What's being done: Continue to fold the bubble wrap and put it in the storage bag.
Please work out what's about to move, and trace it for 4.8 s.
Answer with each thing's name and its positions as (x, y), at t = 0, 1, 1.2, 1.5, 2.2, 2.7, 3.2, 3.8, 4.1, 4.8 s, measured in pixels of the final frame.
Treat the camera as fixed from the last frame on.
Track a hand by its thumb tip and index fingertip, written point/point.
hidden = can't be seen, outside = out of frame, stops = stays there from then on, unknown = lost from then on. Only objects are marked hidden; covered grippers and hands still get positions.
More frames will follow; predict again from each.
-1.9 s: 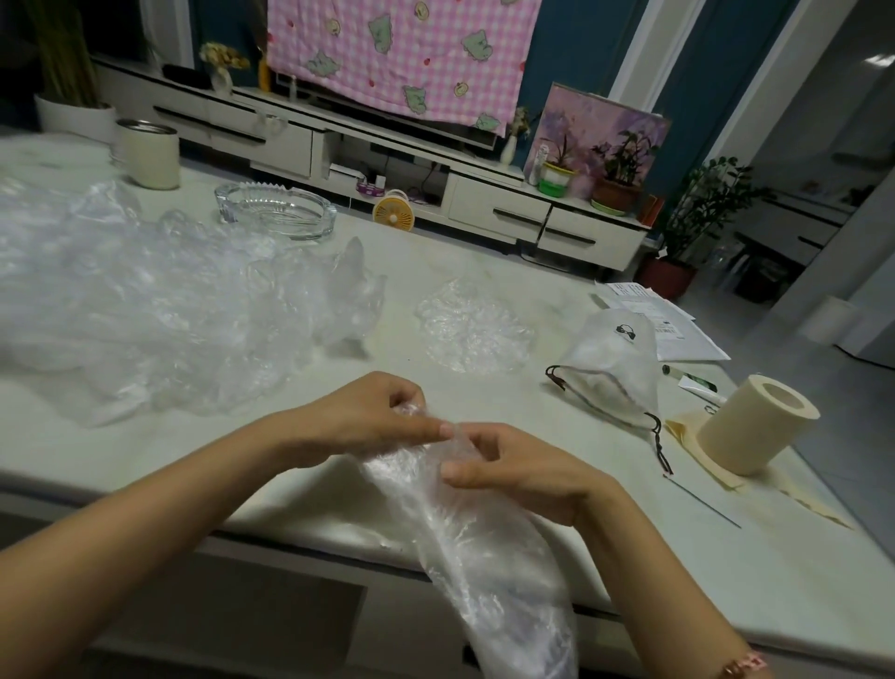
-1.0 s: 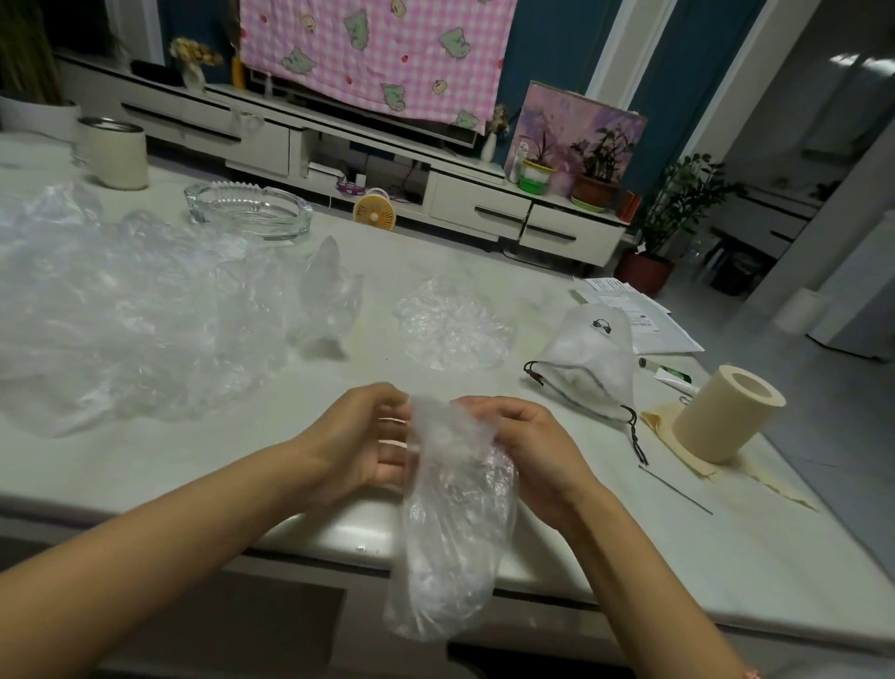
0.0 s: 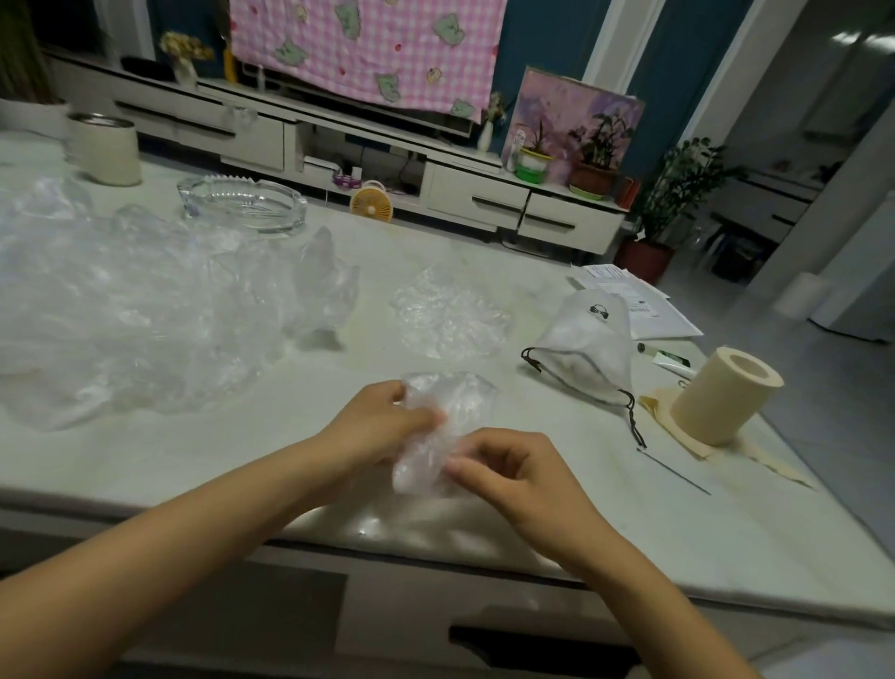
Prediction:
clear plastic wrap piece: (441, 427) (472, 428) (479, 423) (487, 472) (477, 474) (472, 469) (488, 448) (525, 437) (531, 405) (600, 391)
white drawstring storage bag: (586, 347) (586, 347) (586, 347) (586, 347) (586, 347) (586, 347) (586, 347) (586, 347) (586, 347) (606, 338)
left hand: (444, 412)/(444, 407) (444, 428)/(459, 408) (437, 418)/(462, 404) (468, 436)/(476, 458) (460, 464)/(458, 451) (453, 441)/(472, 426) (471, 448)/(501, 449) (512, 443)/(519, 415) (524, 413)/(526, 394) (575, 363)/(573, 344)
right hand: (439, 458)/(435, 473) (481, 467)/(463, 422) (487, 439)/(461, 413) (491, 418)/(456, 434) (469, 489)/(462, 484) (467, 483)/(467, 480) (484, 445)/(471, 431) (534, 415)/(504, 417) (540, 420)/(558, 397) (610, 390)/(621, 382)

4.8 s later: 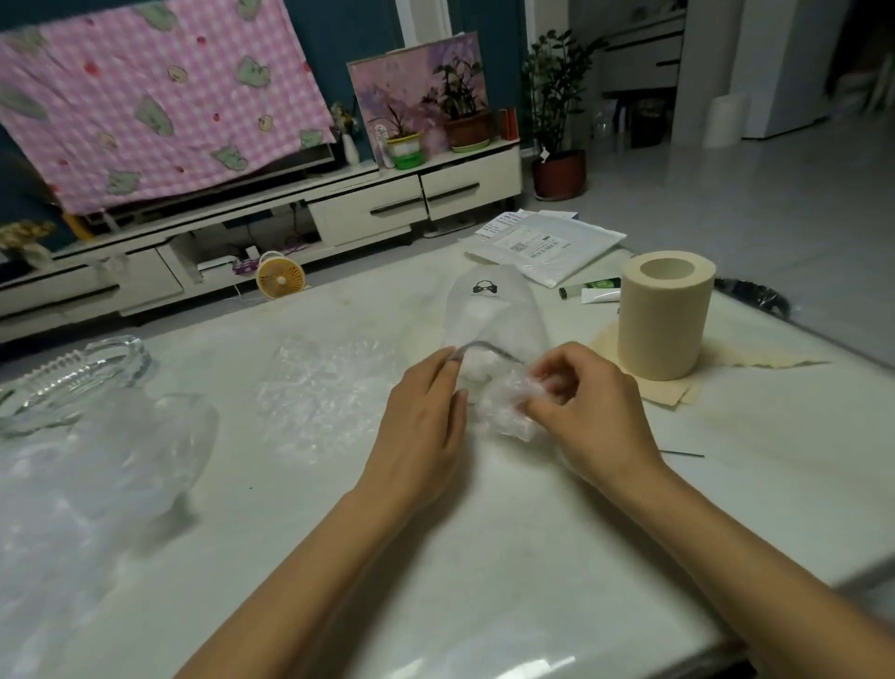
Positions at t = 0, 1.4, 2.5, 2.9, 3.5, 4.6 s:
clear plastic wrap piece: (330, 396) (338, 396) (323, 479) (336, 560) (305, 525) outside
white drawstring storage bag: (495, 325) (487, 349) stops
left hand: (462, 387)/(459, 356) (325, 444)/(332, 448) (332, 555)/(315, 528) (292, 593)/(284, 577) (163, 545)/(183, 539) outside/(167, 591)
right hand: (522, 393)/(525, 379) (474, 407)/(482, 349) outside/(342, 580) outside/(313, 620) (337, 542)/(373, 498) outside/(223, 584)

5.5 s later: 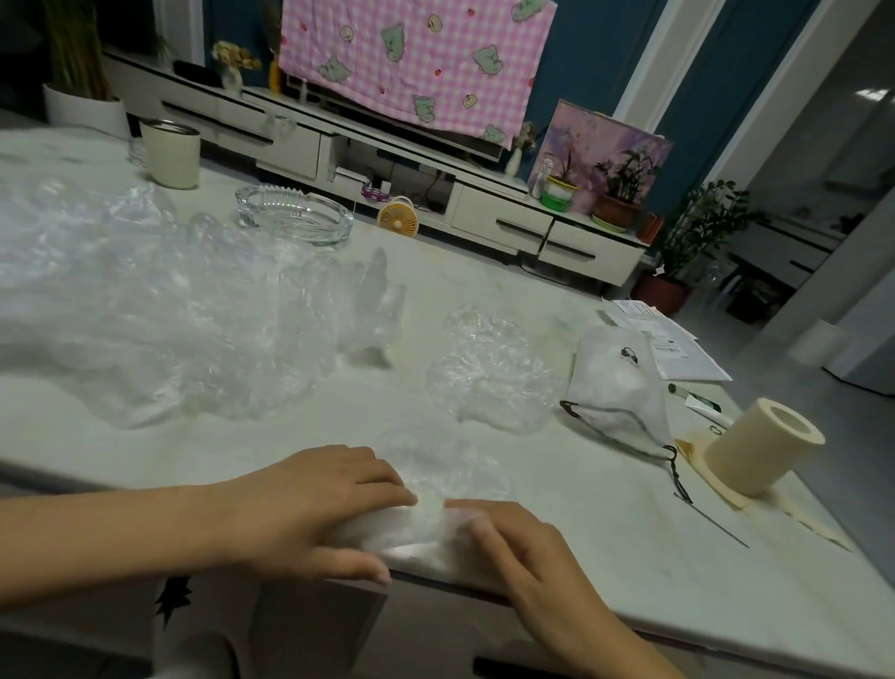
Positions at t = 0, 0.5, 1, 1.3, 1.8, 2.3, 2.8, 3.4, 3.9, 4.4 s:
clear plastic wrap piece: (427, 515) (432, 470) (453, 476) (463, 519) (479, 497) (499, 509) (474, 482) (486, 444) (501, 442) (520, 452)
left hand: (396, 575)/(420, 503) (403, 414)/(362, 446) (399, 417)/(369, 426) (454, 432)/(425, 412) (505, 401)/(479, 415) (498, 440)/(504, 460) (496, 451)/(509, 463) (485, 436)/(475, 438) (487, 444)/(486, 432) (492, 434)/(510, 431)
right hand: (467, 511)/(433, 524) (488, 445)/(492, 468) (540, 464)/(531, 455) (468, 435)/(465, 393) (486, 450)/(489, 455) (509, 433)/(497, 420) (563, 465)/(534, 390) (484, 467)/(481, 485) (506, 450)/(530, 416) (539, 465)/(553, 462)

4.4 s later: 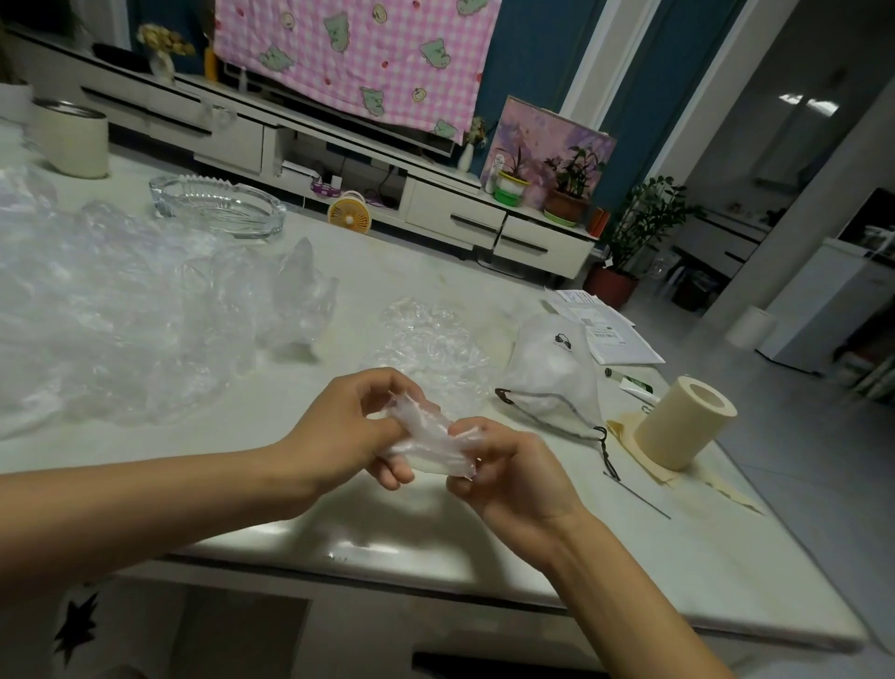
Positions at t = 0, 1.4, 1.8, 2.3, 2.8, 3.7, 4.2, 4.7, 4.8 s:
clear plastic wrap piece: (435, 440) (446, 466) (447, 466) (473, 471) (508, 429) (566, 429) (576, 441) hidden hidden
white drawstring storage bag: (552, 372) (552, 372) (552, 372) (552, 372) (552, 372) (564, 371) (567, 368) (595, 392) (600, 394)
left hand: (409, 423)/(425, 418) (422, 449)/(453, 453) (432, 446)/(463, 440) (484, 438)/(489, 433) (503, 383)/(525, 430) (558, 398)/(547, 403) (542, 429)/(535, 433) (581, 441)/(602, 421) (574, 449)/(603, 428)
right hand: (456, 452)/(461, 447) (480, 469)/(443, 433) (471, 523)/(467, 506) (468, 474)/(466, 471) (511, 429)/(494, 416) (572, 436)/(584, 432) (592, 439)/(596, 438) (615, 432)/(620, 421) (616, 432)/(615, 412)

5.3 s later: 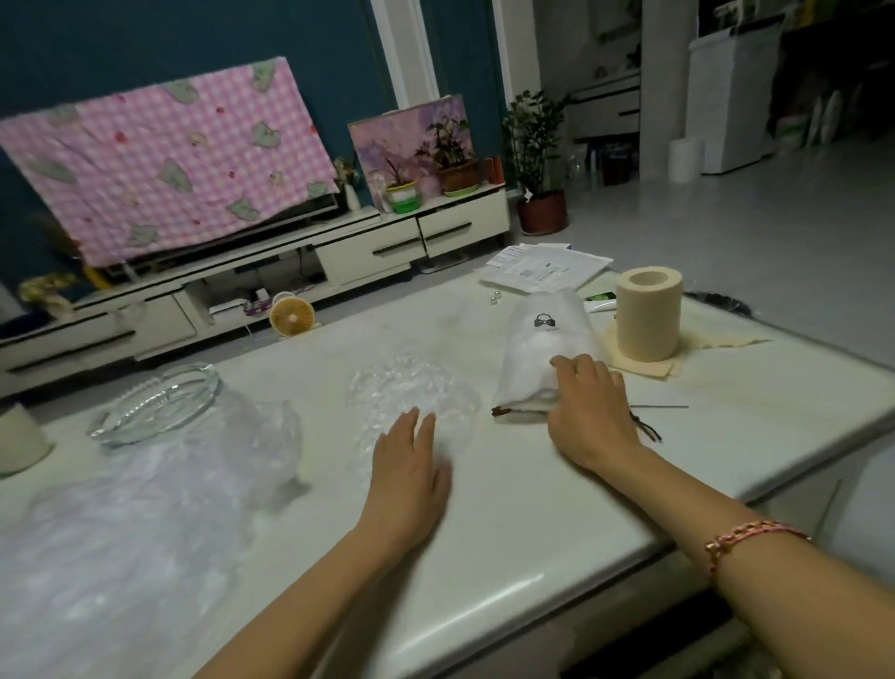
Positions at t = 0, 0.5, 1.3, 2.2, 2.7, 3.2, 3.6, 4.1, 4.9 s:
clear plastic wrap piece: (411, 416) (435, 453) (440, 541) (418, 540) (423, 496) (423, 496) (436, 493) (460, 580) (456, 537)
left hand: (436, 458)/(430, 423) (383, 485)/(407, 486) (357, 504)/(375, 489) (375, 544)/(389, 545) (391, 528)/(372, 522) (362, 473)/(345, 497) (364, 473)/(344, 508) (402, 486)/(363, 496) (415, 477)/(421, 493)
right hand: (566, 407)/(558, 369) (510, 419)/(477, 400) (453, 469)/(437, 445) (437, 577)/(450, 555) (452, 448)/(458, 468) (445, 453)/(472, 460) (496, 438)/(512, 424) (373, 544)/(378, 516) (423, 472)/(405, 460)

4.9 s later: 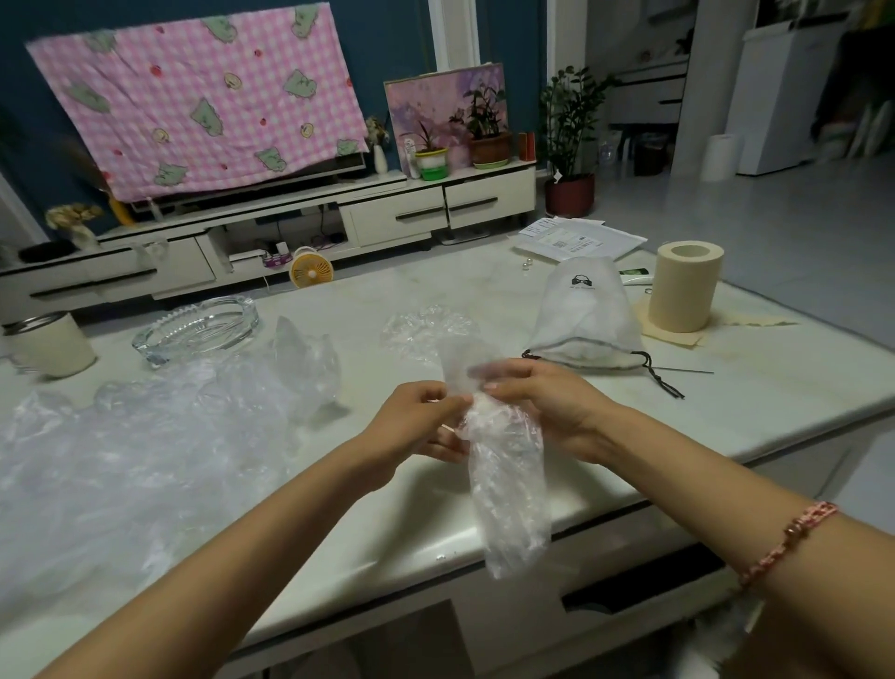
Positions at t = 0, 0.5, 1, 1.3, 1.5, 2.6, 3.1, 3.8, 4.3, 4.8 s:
clear plastic wrap piece: (501, 455) (496, 464) (451, 410) (460, 413) (477, 412) (489, 418) (495, 418) (511, 401) (581, 365) (599, 372)
left hand: (471, 398)/(474, 413) (478, 410)/(500, 410) (442, 398)/(444, 405) (451, 401)/(452, 402) (486, 395)/(483, 404) (451, 387)/(472, 401) (467, 406)/(471, 393) (500, 382)/(503, 371) (592, 380)/(600, 381) (587, 349)/(594, 356)
right hand: (479, 394)/(466, 379) (506, 394)/(480, 389) (452, 448)/(436, 443) (451, 429)/(457, 451) (474, 430)/(479, 441) (499, 417)/(493, 419) (491, 391)/(482, 385) (514, 414)/(501, 407) (575, 371)/(566, 373) (605, 375)/(589, 374)

